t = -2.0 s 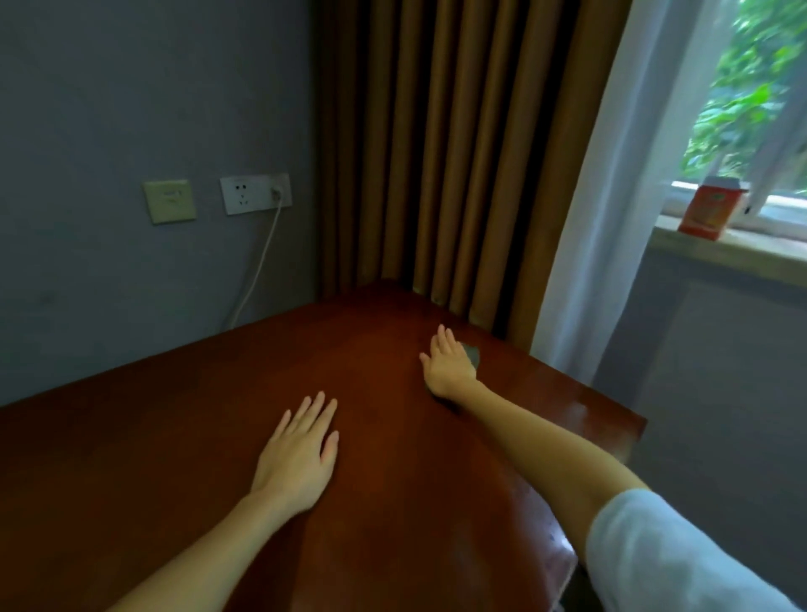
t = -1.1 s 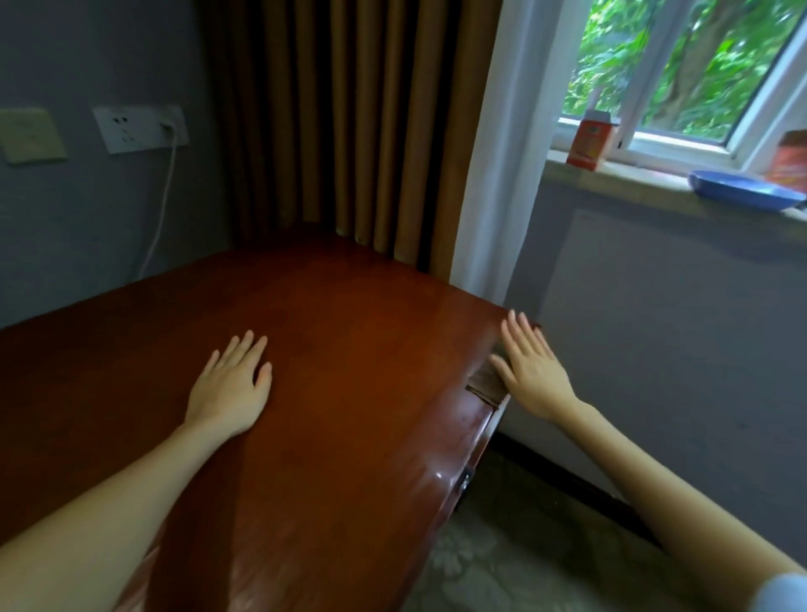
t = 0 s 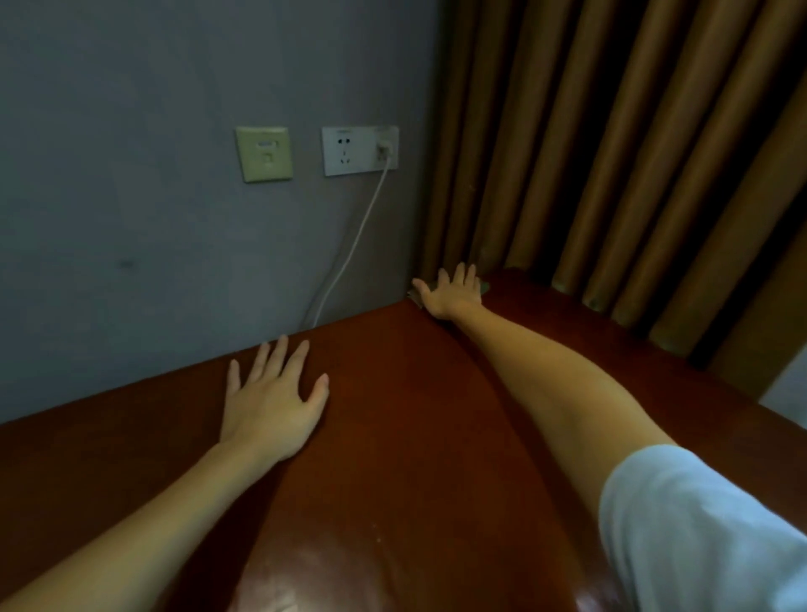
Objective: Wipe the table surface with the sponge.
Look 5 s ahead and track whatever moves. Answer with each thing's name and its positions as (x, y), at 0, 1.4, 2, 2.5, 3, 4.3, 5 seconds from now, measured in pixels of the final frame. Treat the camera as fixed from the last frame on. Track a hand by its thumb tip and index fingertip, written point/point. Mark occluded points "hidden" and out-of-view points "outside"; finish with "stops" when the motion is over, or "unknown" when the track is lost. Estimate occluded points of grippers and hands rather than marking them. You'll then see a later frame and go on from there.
flat grey-green sponge pad: (448, 293) outside (428, 371) (394, 306) (464, 458) outside (396, 320)
left hand: (324, 369)/(303, 331) outside/(351, 549) (285, 446)/(256, 390) (278, 438)/(252, 380) (261, 550)/(233, 476) outside outside
right hand: (415, 282)/(446, 269) outside (379, 366)/(428, 329) (356, 300)/(398, 281) (412, 463)/(453, 398) outside (379, 326)/(384, 303)

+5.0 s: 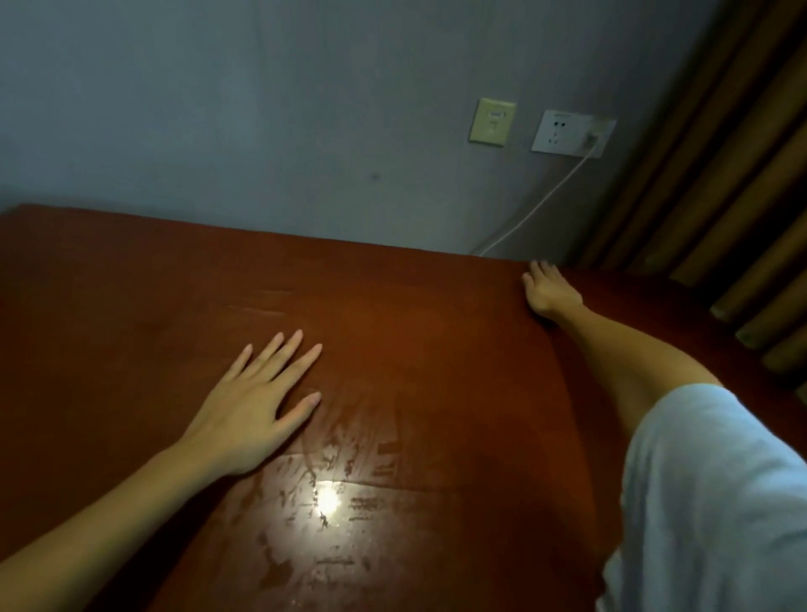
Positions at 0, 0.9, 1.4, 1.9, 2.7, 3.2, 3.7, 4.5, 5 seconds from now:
flat grey-green sponge pad: (540, 274) (517, 266) (506, 261) (170, 431) (419, 279) outside (395, 243) outside (278, 374)
left hand: (316, 393)/(323, 337) (143, 426)/(131, 371) (111, 416)/(99, 359) (112, 412)/(97, 365) (92, 415)/(91, 370) (100, 402)/(100, 355) (122, 344)/(116, 304) outside outside

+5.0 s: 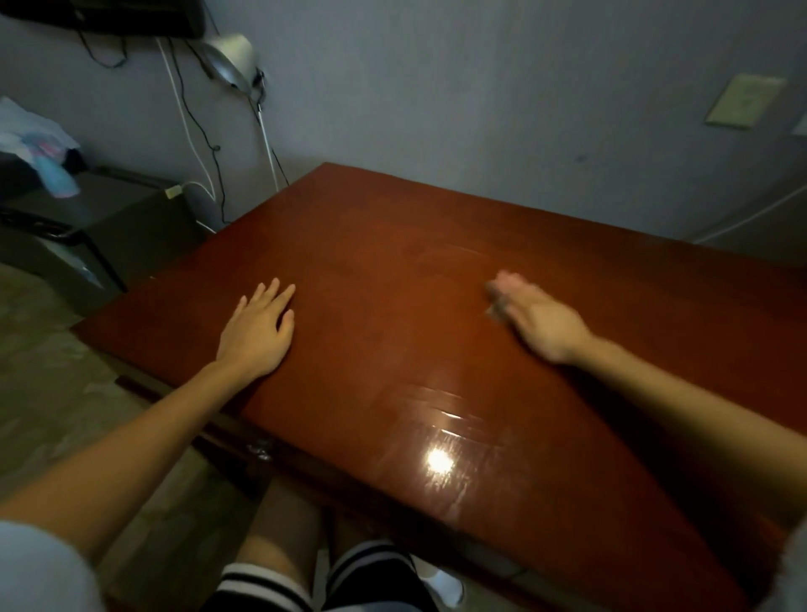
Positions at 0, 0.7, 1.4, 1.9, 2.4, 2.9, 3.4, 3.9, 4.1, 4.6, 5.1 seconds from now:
flat grey-green sponge pad: (502, 300) (371, 443) (462, 226) (245, 433) (464, 199) (538, 212) (294, 281) (206, 365) (405, 194) (424, 200) (123, 422)
left hand: (291, 305)/(289, 279) (300, 281)/(295, 250) (307, 261)/(302, 235) (272, 300)/(273, 273) (262, 275)/(257, 245) (260, 261)/(250, 235) (222, 299)/(220, 270) (206, 308)/(201, 276) (202, 286)/(196, 258) (180, 274)/(168, 253) (135, 305)/(126, 281)
right hand: (503, 301)/(497, 279) (389, 421)/(358, 414) (462, 229)/(459, 216) (272, 432)/(233, 417) (468, 204)/(443, 202) (532, 213)/(536, 209) (296, 291)/(285, 268) (242, 347)/(180, 337) (414, 197)/(393, 178) (425, 209)/(422, 196) (160, 422)/(93, 416)

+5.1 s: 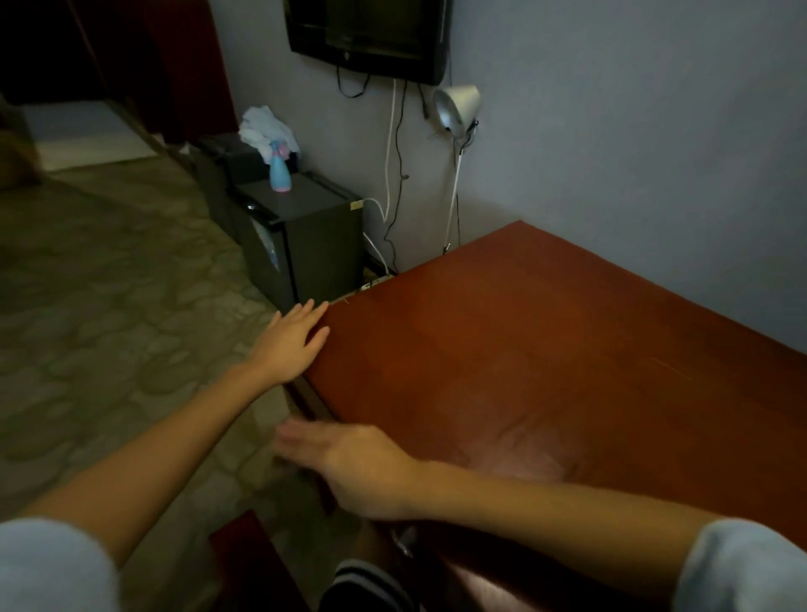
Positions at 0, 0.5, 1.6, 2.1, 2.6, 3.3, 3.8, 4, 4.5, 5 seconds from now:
flat grey-green sponge pad: (295, 453) (678, 319) (741, 351) (437, 393) (725, 361) (427, 475) (775, 355) (724, 363) (336, 454) (764, 339)
left hand: (328, 326)/(326, 299) (336, 318)/(340, 294) (340, 326)/(347, 302) (340, 327)/(347, 303) (370, 346)/(381, 317) (423, 379)/(438, 349) (393, 355)/(398, 321) (381, 337)/(381, 305) (345, 327)/(351, 299) (372, 306)/(376, 281)
right hand: (324, 467)/(275, 436) (683, 335)/(679, 305) (743, 360)/(749, 345) (452, 407)/(425, 375) (526, 245)/(522, 233) (456, 498)/(427, 458) (764, 372)/(762, 341) (714, 382)/(715, 356) (369, 453)/(330, 423) (749, 344)/(774, 342)

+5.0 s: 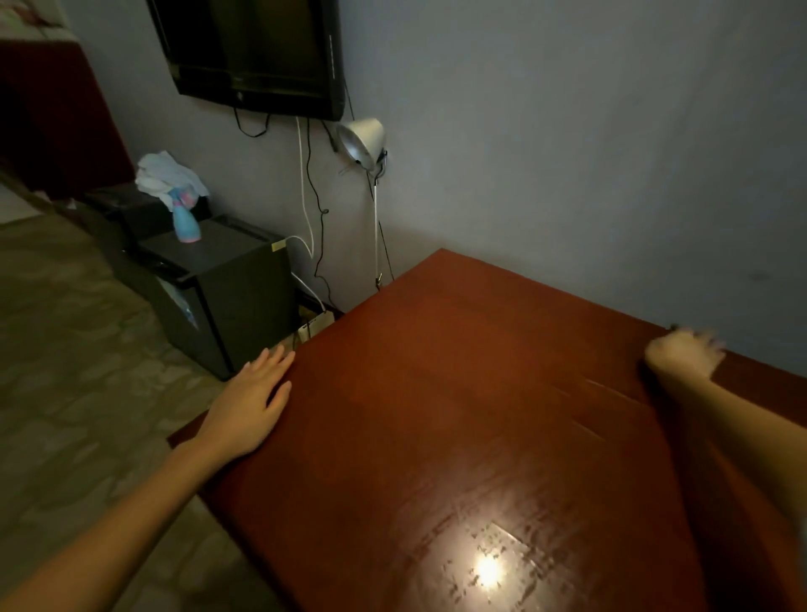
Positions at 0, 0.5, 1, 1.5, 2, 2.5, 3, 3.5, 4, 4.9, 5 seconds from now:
flat grey-green sponge pad: (681, 337) (314, 366) (298, 343) (264, 371) (230, 400) (502, 296) (473, 295) (351, 302) (540, 286) (464, 256) (413, 261)
left hand: (290, 378)/(292, 346) (246, 393)/(250, 364) (176, 437)/(186, 411) (154, 447)/(144, 407) (143, 443)/(157, 386) (285, 365)/(281, 326) (289, 366)/(287, 334) (280, 364)/(270, 323) (352, 328)/(345, 298) stops
right hand: (669, 344)/(690, 338) (325, 379)/(302, 352) (329, 355)/(295, 331) (180, 458)/(141, 422) (250, 405)/(211, 384) (491, 308)/(480, 287) (471, 305)/(470, 290) (374, 306)/(355, 280) (535, 295)/(550, 288) (461, 266)/(467, 262) (414, 271)/(411, 264)

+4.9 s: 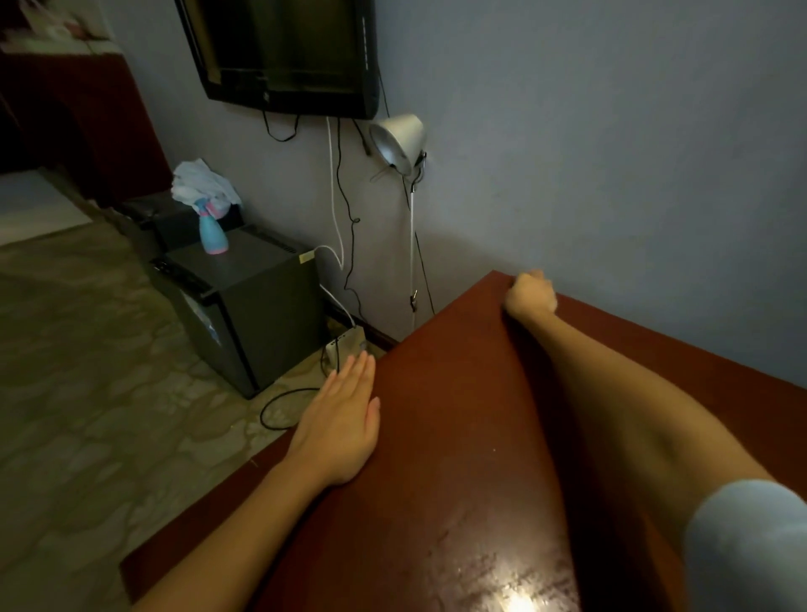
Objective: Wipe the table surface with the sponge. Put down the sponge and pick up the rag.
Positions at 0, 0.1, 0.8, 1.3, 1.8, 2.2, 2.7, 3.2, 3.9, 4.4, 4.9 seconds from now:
flat grey-green sponge pad: (522, 280) (458, 286) (564, 304) (531, 404) outside hidden hidden outside outside (298, 522) (242, 546)
left hand: (382, 388)/(375, 343) (381, 387)/(373, 342) (380, 387)/(370, 342) (166, 488)/(145, 455) outside/(231, 582) unknown
right hand: (519, 294)/(526, 288) (460, 300)/(456, 290) (561, 313)/(560, 301) (259, 480)/(223, 421) outside unknown

